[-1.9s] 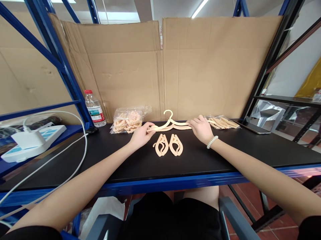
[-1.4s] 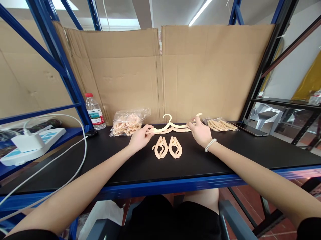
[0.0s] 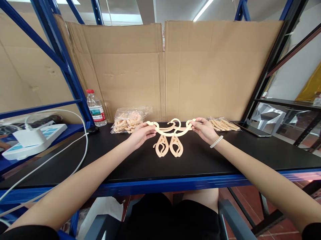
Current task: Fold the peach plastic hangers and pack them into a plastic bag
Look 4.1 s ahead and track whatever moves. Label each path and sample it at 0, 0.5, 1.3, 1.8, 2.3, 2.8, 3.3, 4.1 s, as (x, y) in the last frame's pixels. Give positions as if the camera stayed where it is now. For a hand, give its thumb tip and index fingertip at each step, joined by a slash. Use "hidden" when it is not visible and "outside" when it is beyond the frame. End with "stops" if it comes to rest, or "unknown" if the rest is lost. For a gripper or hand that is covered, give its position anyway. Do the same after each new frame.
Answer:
peach folding hanger: (171, 131) (170, 134) (169, 134) (168, 140) (149, 136) (148, 145) stops
left hand: (157, 127)/(156, 126) (162, 130)/(162, 129) (166, 133)/(163, 131) (165, 131)/(162, 133) (151, 128)/(147, 129) (151, 138)/(145, 138) (152, 139)/(147, 140) (154, 139)/(151, 137)
right hand: (192, 122)/(196, 121) (183, 135)/(177, 132) (180, 142)/(173, 135) (181, 148)/(172, 144) (182, 135)/(178, 136) (182, 136)/(178, 137) stops

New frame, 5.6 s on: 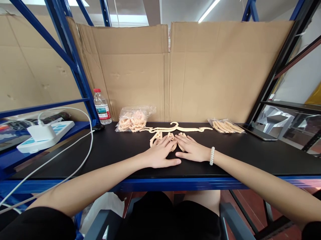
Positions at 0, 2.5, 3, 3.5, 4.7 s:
peach folding hanger: (177, 128) (177, 128) (177, 128) (177, 128) (184, 114)
left hand: (182, 162)/(178, 141) (155, 136)/(155, 135) (154, 136)/(155, 135) (154, 135)/(154, 135) (154, 129)/(154, 130)

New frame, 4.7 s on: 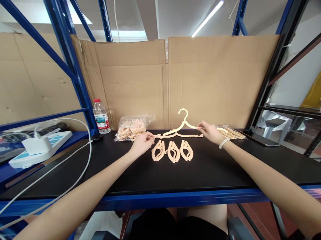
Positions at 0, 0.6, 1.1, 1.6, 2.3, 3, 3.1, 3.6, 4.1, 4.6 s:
peach folding hanger: (184, 123) (176, 125) (170, 130) (170, 132) (170, 131) (172, 137) (173, 142) (176, 152) stops
left hand: (153, 139)/(154, 140) (162, 138)/(155, 130) (160, 140)/(160, 138) (159, 141)/(160, 140) (158, 139)/(159, 139) (157, 132)/(153, 131) (159, 133)/(156, 133) (172, 144)/(170, 143) (171, 143)/(169, 141) (172, 145)/(171, 144)
right hand: (198, 128)/(199, 129) (190, 134)/(187, 134) (194, 135)/(193, 135) (198, 136)/(195, 137) (187, 141)/(188, 136) (194, 130)/(196, 132) (192, 131)/(194, 132) (182, 143)/(184, 141) (179, 151)/(173, 147) (178, 153)/(171, 150)

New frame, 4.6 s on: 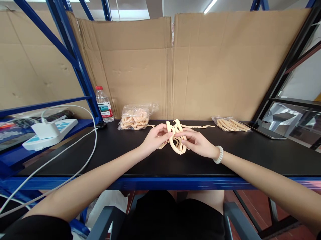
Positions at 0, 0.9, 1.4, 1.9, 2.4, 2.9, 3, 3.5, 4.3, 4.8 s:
peach folding hanger: (162, 145) (162, 145) (162, 145) (162, 145) (163, 140) (169, 138) (170, 138) stops
peach folding hanger: (176, 141) (176, 141) (176, 141) (176, 141) (177, 141) (180, 139) (181, 138) (183, 135) stops
peach folding hanger: (190, 140) (190, 140) (190, 140) (190, 140) (189, 135) (194, 134) stops
peach folding hanger: (177, 139) (174, 145) (154, 133) (149, 138) (154, 133) (157, 133) (158, 132) (161, 130) (160, 133) (160, 133)
left hand: (175, 133)/(173, 132) (177, 135)/(173, 139) (157, 123)/(155, 126) (152, 131)/(149, 135) (167, 142)/(167, 134) (175, 150)/(172, 135) (177, 149)/(174, 134) (178, 145)/(175, 132) (159, 135)/(160, 135) (159, 130)/(158, 129)
right hand: (181, 141)/(173, 138) (178, 147)/(177, 150) (185, 138)/(178, 126) (190, 128)/(186, 121) (177, 150)/(171, 137) (177, 151)/(174, 135) (179, 149)/(176, 133) (179, 146)/(176, 131) (197, 127)/(193, 126) (196, 125)/(195, 128)

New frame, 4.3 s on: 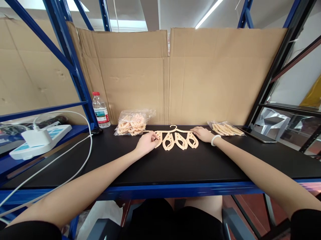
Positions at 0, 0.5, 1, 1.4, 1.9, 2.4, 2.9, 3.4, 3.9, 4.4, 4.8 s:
peach folding hanger: (176, 130) (177, 127) (185, 113) (172, 124) (166, 132) (169, 127) (168, 128) (173, 130) (177, 148) (175, 144) (175, 145)
left hand: (157, 141)/(157, 140) (156, 136)/(156, 135) (157, 133)/(155, 131) (156, 133)/(152, 125) (164, 145)/(164, 138) (162, 135)/(158, 133) (162, 134)/(158, 134) (155, 127)/(151, 123) (175, 142)/(169, 140) (171, 138)/(168, 136) (173, 139)/(169, 137)
right hand: (194, 131)/(190, 130) (193, 130)/(192, 132) (203, 122)/(202, 123) (193, 130)/(192, 131) (189, 135)/(187, 137) (192, 131)/(188, 132) (187, 135)/(184, 126) (194, 128)/(192, 120) (182, 138)/(182, 132) (179, 154)/(171, 147) (179, 158)/(170, 147)

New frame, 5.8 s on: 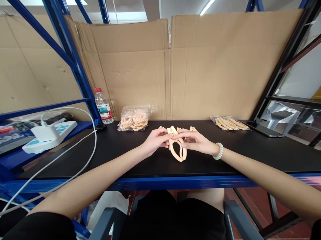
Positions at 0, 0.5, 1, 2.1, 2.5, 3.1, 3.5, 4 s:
peach folding hanger: (170, 136) (170, 136) (170, 136) (170, 136) (171, 136) (168, 126) stops
peach folding hanger: (183, 136) (183, 136) (183, 136) (183, 136) (182, 136) (178, 125) stops
peach folding hanger: (193, 130) (193, 130) (193, 130) (193, 130) (193, 133) (188, 123) stops
peach folding hanger: (159, 135) (159, 135) (159, 135) (160, 134) (158, 133) (158, 123) stops
peach folding hanger: (177, 144) (201, 126) (209, 135) (208, 137) (206, 134) (197, 125) stops
left hand: (177, 134)/(174, 136) (170, 131)/(170, 131) (168, 134)/(167, 133) (165, 136)/(166, 136) (177, 149)/(174, 137) (174, 135)/(171, 126) (168, 132)/(169, 127) (163, 136)/(171, 138)
right hand: (181, 145)/(173, 141) (199, 121)/(198, 120) (207, 130)/(205, 127) (196, 136)/(194, 127) (184, 147)/(181, 134) (176, 133)/(177, 125) (177, 131)/(177, 123) (172, 139)/(171, 139)

